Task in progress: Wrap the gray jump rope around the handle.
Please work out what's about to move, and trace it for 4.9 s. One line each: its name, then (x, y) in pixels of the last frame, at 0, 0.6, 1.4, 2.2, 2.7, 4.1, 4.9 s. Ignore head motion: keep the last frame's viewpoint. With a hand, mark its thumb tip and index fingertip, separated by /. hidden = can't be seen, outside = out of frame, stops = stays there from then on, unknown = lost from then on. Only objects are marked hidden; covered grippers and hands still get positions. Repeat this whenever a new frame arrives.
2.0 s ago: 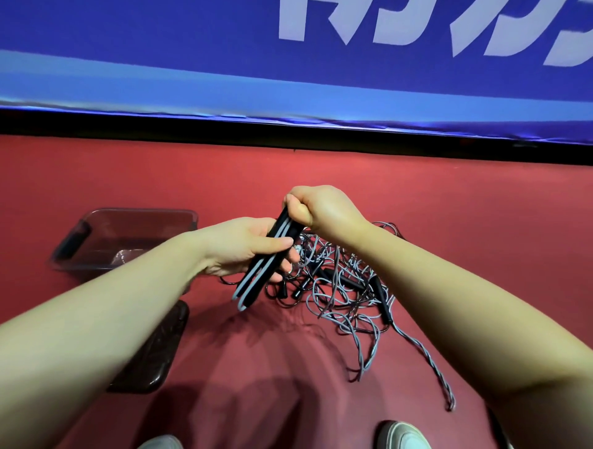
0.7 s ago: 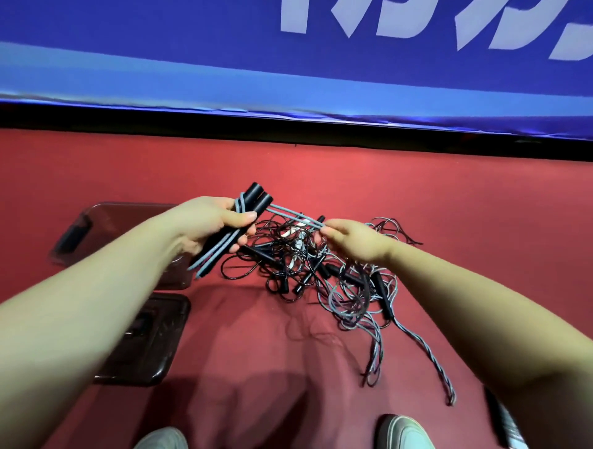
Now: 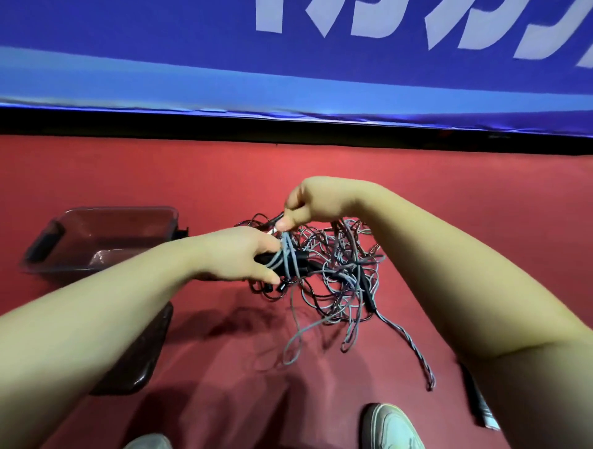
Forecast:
gray jump rope with black handles: (273, 262) (246, 211) (225, 222) (192, 210) (204, 212) (285, 229) (245, 184)
left hand: (282, 283)/(263, 267) (269, 208)/(277, 196) (252, 212)/(251, 207) (212, 201)/(211, 199) (228, 205)/(226, 204) (294, 251)/(285, 217) (265, 176)/(266, 180)
right hand: (274, 225)/(295, 229) (269, 223)/(273, 248) (262, 181)/(262, 170) (268, 220)/(265, 240) (270, 211)/(276, 222) (290, 224)/(289, 226) (264, 236)/(283, 220)

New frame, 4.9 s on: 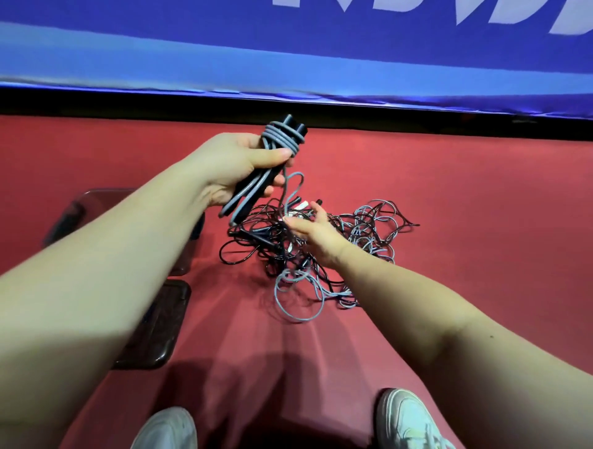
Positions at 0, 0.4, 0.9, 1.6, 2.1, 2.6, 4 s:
gray jump rope with black handles: (266, 167) (214, 160) (254, 170) (241, 158) (225, 176) (229, 197) (316, 218)
left hand: (289, 157)/(290, 162) (238, 146)/(235, 150) (274, 161)/(274, 166) (266, 144)/(267, 151) (241, 183)/(238, 163) (242, 213)/(240, 207) (326, 237)/(319, 207)
right hand: (283, 220)/(301, 205) (307, 247)/(310, 252) (318, 265)/(315, 227) (253, 205)/(258, 176) (252, 206)/(264, 212) (255, 180)/(260, 177) (315, 239)/(318, 236)

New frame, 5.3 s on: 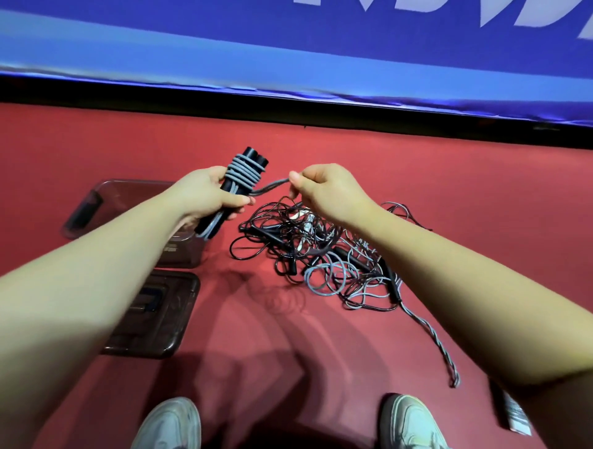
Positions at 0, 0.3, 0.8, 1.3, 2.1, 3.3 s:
gray jump rope with black handles: (233, 188) (225, 188) (240, 176) (253, 174) (218, 171) (308, 231)
left hand: (246, 204)/(248, 188) (235, 197)/(232, 195) (254, 183)/(252, 180) (264, 185)/(262, 183) (231, 176)/(227, 176) (301, 246)/(299, 231)
right hand: (289, 171)/(291, 197) (281, 200)/(287, 196) (280, 226)/(283, 240) (262, 209)/(274, 208) (286, 215)/(289, 230) (302, 183)/(316, 198)

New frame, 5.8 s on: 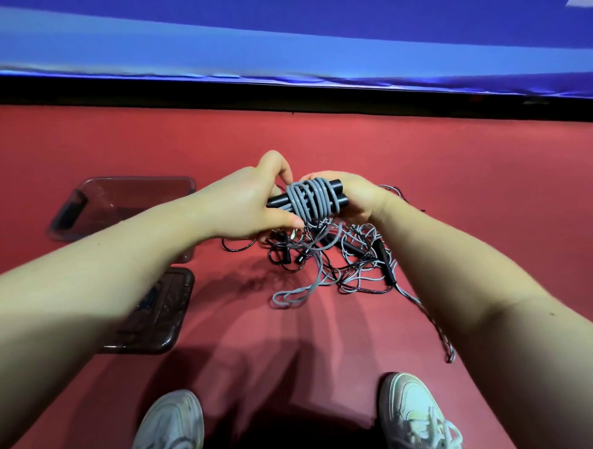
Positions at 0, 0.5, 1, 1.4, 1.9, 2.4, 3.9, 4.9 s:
gray jump rope with black handles: (298, 201) (285, 179) (248, 176) (252, 170) (262, 205) (241, 187) (238, 136) (239, 132)
left hand: (303, 225)/(288, 186) (293, 193)/(274, 194) (258, 184)/(242, 196) (263, 189)/(245, 185) (274, 183)/(252, 176) (253, 181)/(257, 176) (226, 131)/(232, 119) (225, 119)/(235, 116)
right hand: (301, 186)/(292, 194) (287, 198)/(298, 213) (263, 189)/(256, 201) (244, 171)/(246, 190) (252, 204)/(258, 189) (242, 194)/(257, 165) (258, 144)/(243, 128) (265, 156)/(252, 168)

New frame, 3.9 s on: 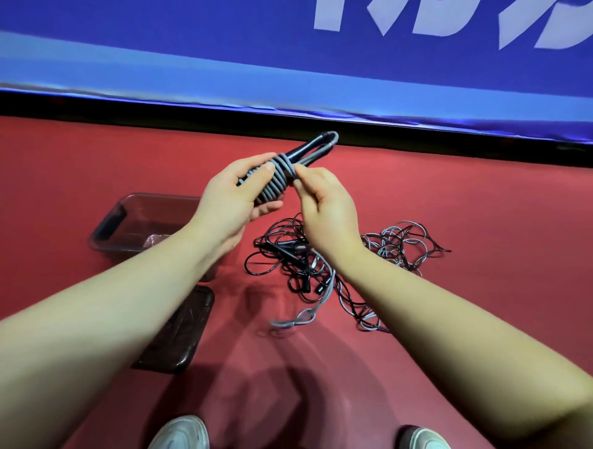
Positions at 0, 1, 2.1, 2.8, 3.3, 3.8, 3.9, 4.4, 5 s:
gray jump rope with black handles: (281, 172) (283, 169) (291, 228) (296, 207) (311, 196) (301, 194) (302, 197) (327, 272) (309, 231)
left hand: (271, 166)/(277, 156) (273, 157)/(283, 155) (292, 229)/(300, 211) (289, 205)/(300, 194) (295, 188)/(311, 176) (287, 189)/(302, 177) (293, 189)/(306, 180) (323, 276)/(332, 260) (309, 231)/(320, 222)
right hand: (299, 181)/(285, 165) (303, 192)/(290, 203) (316, 225)/(309, 238) (324, 231)/(308, 233) (337, 208)/(325, 204) (328, 212)/(316, 191) (329, 214)/(313, 208) (336, 262)/(350, 259) (320, 215)/(318, 208)

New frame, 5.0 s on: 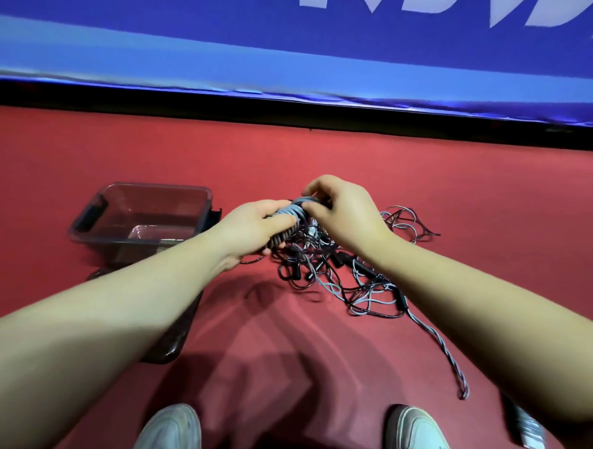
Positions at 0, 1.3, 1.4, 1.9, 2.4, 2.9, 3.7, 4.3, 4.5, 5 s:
gray jump rope with black handles: (293, 217) (261, 180) (265, 183) (267, 188) (278, 209) (279, 184) (271, 172) (296, 193) (308, 239) (295, 234)
left hand: (294, 217)/(304, 206) (263, 182)/(263, 165) (269, 190)/(271, 176) (271, 195)/(273, 168) (282, 216)/(285, 190) (289, 196)/(291, 169) (272, 171)/(278, 152) (291, 197)/(314, 180) (308, 251)/(321, 230) (299, 243)/(308, 209)
right hand: (304, 200)/(302, 192) (302, 185)/(287, 199) (305, 179)/(291, 200) (308, 175)/(315, 178) (294, 194)/(294, 214) (299, 175)/(293, 170) (289, 172)/(281, 171) (317, 213)/(306, 211) (325, 224)/(328, 222) (310, 220)/(313, 223)

